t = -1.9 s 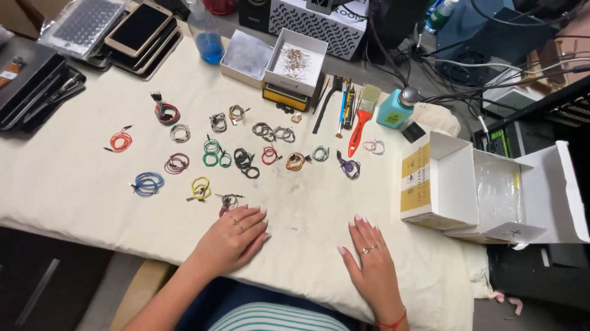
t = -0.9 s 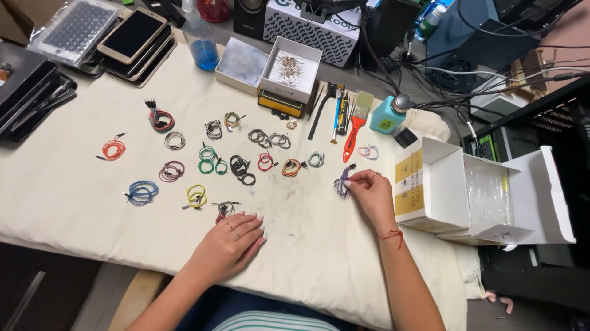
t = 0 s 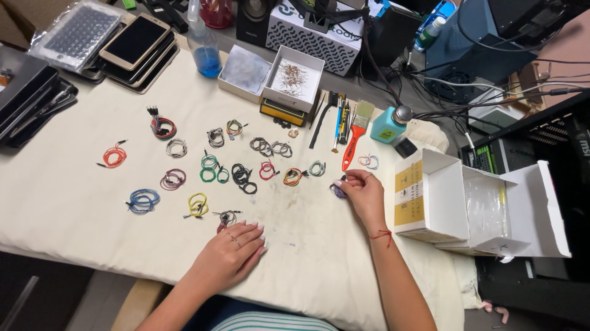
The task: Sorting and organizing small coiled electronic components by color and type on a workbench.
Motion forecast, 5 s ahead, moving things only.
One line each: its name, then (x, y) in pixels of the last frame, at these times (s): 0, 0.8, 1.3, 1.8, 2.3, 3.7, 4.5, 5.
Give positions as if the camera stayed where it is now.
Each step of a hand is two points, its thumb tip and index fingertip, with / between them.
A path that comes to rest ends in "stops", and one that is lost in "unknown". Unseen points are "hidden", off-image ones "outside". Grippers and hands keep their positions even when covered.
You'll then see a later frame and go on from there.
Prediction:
purple wire coil: (338, 189) (321, 222) (345, 197) (345, 189) (344, 185) hidden (347, 186) (347, 186)
red and grey wire coil: (227, 219) (227, 219) (235, 221) (286, 225) (347, 227) stops
orange, yellow and red wire coil: (293, 177) (293, 177) (293, 177) (293, 177) (293, 177) (322, 228) stops
pale green wire coil: (317, 168) (317, 168) (317, 168) (317, 168) (317, 168) (328, 187) hidden hidden
left hand: (264, 250)/(265, 241) (248, 240)/(239, 223) (234, 241)/(228, 230) (282, 239)/(287, 219) (346, 240)/(348, 225) (320, 238)/(320, 223) (266, 182)/(266, 173) (266, 181)/(266, 173)
right hand: (336, 182)/(345, 174) (316, 214)/(318, 205) (343, 188)/(352, 180) (344, 181)/(352, 171) (342, 178)/(351, 167) (332, 196)/(322, 181) (282, 148)/(283, 141) (290, 154)/(292, 150)

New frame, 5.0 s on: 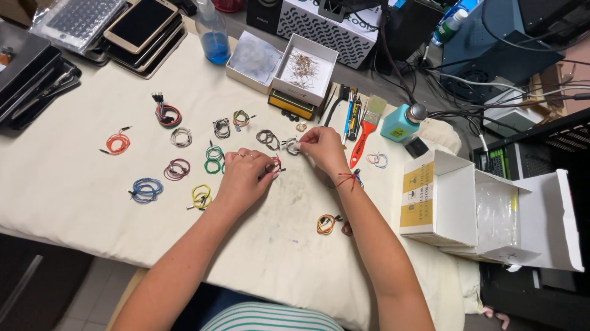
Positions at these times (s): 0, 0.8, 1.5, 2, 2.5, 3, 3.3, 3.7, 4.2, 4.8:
small red wire coil: (275, 165) (276, 172) (299, 205) (307, 218) stops
light grey wire coil: (291, 146) (296, 158) (314, 176) stops
grey-brown wire coil: (273, 143) (273, 143) (273, 143) (273, 143) (280, 148) (266, 140) (264, 146) (278, 163) (287, 172) (288, 168)
grey-brown wire coil: (265, 137) (265, 137) (265, 137) (265, 137) (265, 137) (265, 137) (264, 144) (277, 162) (286, 171) (287, 167)
small black wire coil: (255, 182) (255, 182) (255, 182) (255, 182) (255, 182) (255, 182) (255, 182) (255, 182) (255, 182) (272, 191)
thick black wire coil: (247, 168) (247, 168) (247, 168) (247, 168) (247, 168) (247, 168) (247, 168) (247, 168) (247, 168) (256, 180)
left hand: (273, 175)/(273, 166) (276, 180)/(275, 171) (297, 216)/(296, 207) (301, 222)/(298, 215) (248, 144)/(242, 151) (231, 135)/(226, 142) (232, 134)/(226, 141) (235, 136)/(230, 142) (244, 161)/(243, 156) (251, 179)/(253, 172)
right hand: (299, 147)/(301, 143) (301, 155)/(298, 153) (318, 174)/(317, 170) (295, 151)/(294, 143) (283, 146)/(282, 141) (272, 134)/(274, 125) (260, 141)/(263, 134) (272, 160)/(273, 153) (277, 165)/(279, 158) (278, 191)/(276, 187)

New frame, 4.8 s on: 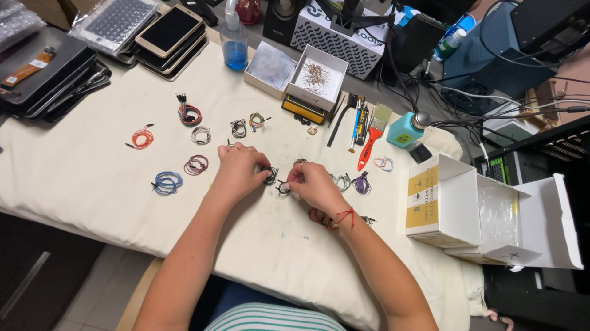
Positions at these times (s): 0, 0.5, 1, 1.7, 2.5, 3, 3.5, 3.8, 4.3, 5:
small black wire coil: (284, 188) (281, 190) (281, 202) (294, 213) stops
thick black wire coil: (270, 177) (279, 186) (280, 198) (294, 208) stops
green wire coil with black tip: (232, 150) (232, 150) (232, 150) (232, 150) (232, 149) (229, 148) (236, 145) (237, 143) stops
left hand: (266, 174)/(268, 168) (267, 159)/(273, 149) (245, 127)/(220, 105) (223, 138)/(222, 133) (230, 153)/(230, 144) (228, 150)/(225, 143) (234, 151)/(229, 145) (237, 151)/(233, 146) (234, 151)/(231, 137) (234, 146)/(231, 133)
right hand: (291, 187)/(289, 183) (291, 184)/(288, 176) (286, 200)/(278, 192) (272, 178)/(271, 171) (248, 164)/(253, 161) (252, 168)/(256, 163) (244, 149)/(241, 139) (238, 145)/(242, 136) (239, 144)/(249, 135) (240, 143)/(244, 134)

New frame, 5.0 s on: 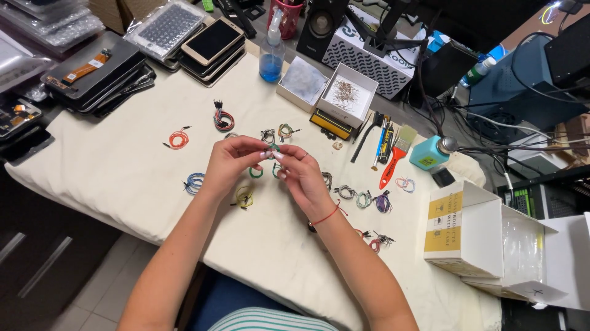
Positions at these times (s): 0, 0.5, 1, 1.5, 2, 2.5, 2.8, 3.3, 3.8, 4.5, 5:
small green wire coil: (277, 170) (277, 170) (277, 170) (277, 170) (276, 173) (287, 166) (282, 169) (295, 168) (310, 169) stops
green wire coil with black tip: (274, 150) (273, 154) (267, 158) (258, 169) (259, 171) (269, 173) (280, 171) (293, 169) (310, 170) stops
green wire coil: (255, 171) (255, 171) (255, 171) (255, 171) (258, 174) (269, 175) (280, 173) (294, 171) (310, 172) stops
yellow wire coil: (243, 196) (243, 196) (243, 196) (243, 196) (243, 196) (243, 196) hidden hidden hidden (256, 198) (292, 202)
left hand: (268, 156)/(267, 143) (268, 161)/(269, 149) (262, 164)/(261, 153) (251, 171)/(256, 162) (252, 172)/(256, 164) (263, 176)/(265, 165) (274, 180)/(279, 164) (293, 177)/(293, 163) (295, 176)/(298, 156) (254, 212)/(253, 199) (292, 213)/(287, 208)
right hand: (274, 155)/(278, 146) (274, 157)/(275, 149) (267, 162)/(270, 147) (277, 166)/(277, 157) (283, 173)/(283, 172) (290, 168)/(296, 169) (291, 167)/(295, 168) (328, 150)/(330, 151) (367, 173)/(368, 175) (386, 218)/(385, 218) (385, 219)/(383, 220)

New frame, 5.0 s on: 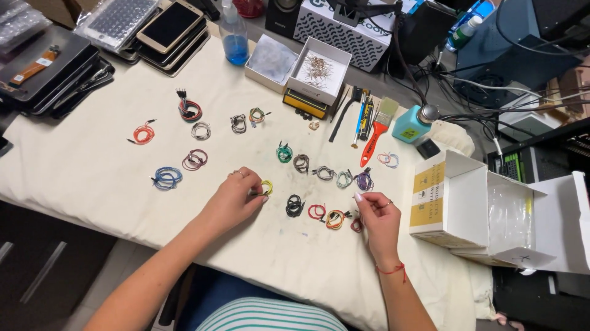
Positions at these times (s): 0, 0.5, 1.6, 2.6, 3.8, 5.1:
yellow wire coil: (265, 188) (273, 198) stops
maroon wire coil: (195, 160) (195, 160) (233, 170) (243, 185) (250, 193) (250, 193)
blue wire coil: (167, 177) (167, 177) (167, 177) (167, 177) (171, 178) (181, 171)
left hand: (264, 199)/(259, 194) (262, 211)/(260, 198) (233, 179)/(227, 156) (244, 194)/(248, 175) (158, 190)/(162, 181) (179, 184)/(176, 164)

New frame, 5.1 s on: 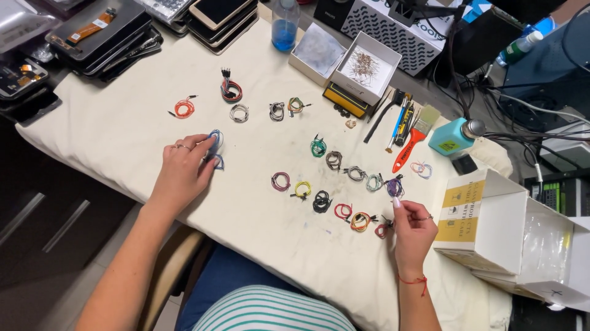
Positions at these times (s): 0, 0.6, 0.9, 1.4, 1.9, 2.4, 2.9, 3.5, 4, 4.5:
blue wire coil: (215, 149) (216, 157) (216, 160) (239, 164) (258, 170) stops
green, orange and white wire coil: (295, 106) (295, 106) (295, 106) (295, 106) (295, 106) (299, 108) (305, 115) (338, 135) (344, 150) (341, 154)
left hand: (214, 161)/(214, 141) (215, 168)/(214, 158) (219, 173)/(211, 146) (242, 175)/(241, 158) (263, 179)/(260, 162) (300, 117)/(305, 104) (300, 119)/(305, 117) (336, 146)/(333, 134) (339, 159)/(346, 143) (335, 154)/(339, 147)
right hand: (398, 201)/(397, 206) (397, 201)/(396, 205) (397, 201)/(396, 206) (399, 202)/(398, 206) (399, 201)/(399, 206) (400, 202)/(400, 202) (400, 202)/(400, 203) (349, 169)/(358, 152) (348, 155)/(352, 149) (356, 156)/(356, 154)

